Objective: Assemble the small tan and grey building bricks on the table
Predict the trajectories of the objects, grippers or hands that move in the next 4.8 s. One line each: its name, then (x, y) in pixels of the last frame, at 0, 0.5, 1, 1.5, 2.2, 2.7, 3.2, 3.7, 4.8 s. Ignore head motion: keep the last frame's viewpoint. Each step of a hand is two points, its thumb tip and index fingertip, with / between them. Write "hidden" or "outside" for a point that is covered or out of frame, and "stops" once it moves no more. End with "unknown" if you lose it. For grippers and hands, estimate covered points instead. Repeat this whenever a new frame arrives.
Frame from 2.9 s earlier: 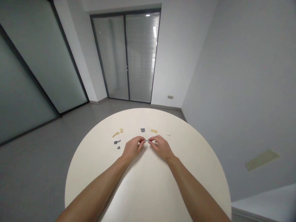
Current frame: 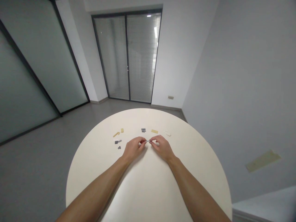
small grey building brick: (148, 141) (148, 141) (148, 142) (148, 134) (144, 129) stops
short tan building brick: (123, 130) (123, 130) (123, 130) (123, 130) (123, 130) (123, 130) (123, 130) hidden (147, 142)
left hand: (144, 143)/(146, 142) (144, 143)/(146, 143) (144, 143)/(146, 143) (143, 143)/(144, 141) (143, 145)/(145, 145) (143, 145)/(145, 145) (133, 137)/(134, 134) (131, 137)/(131, 133) (145, 144)/(146, 141)
right hand: (152, 142)/(150, 142) (151, 142)/(150, 142) (151, 143)/(150, 143) (152, 136)/(149, 135) (147, 129)/(145, 130) (147, 131)/(145, 130) (149, 142)/(147, 140) (150, 144)/(147, 142) (148, 142)/(148, 140)

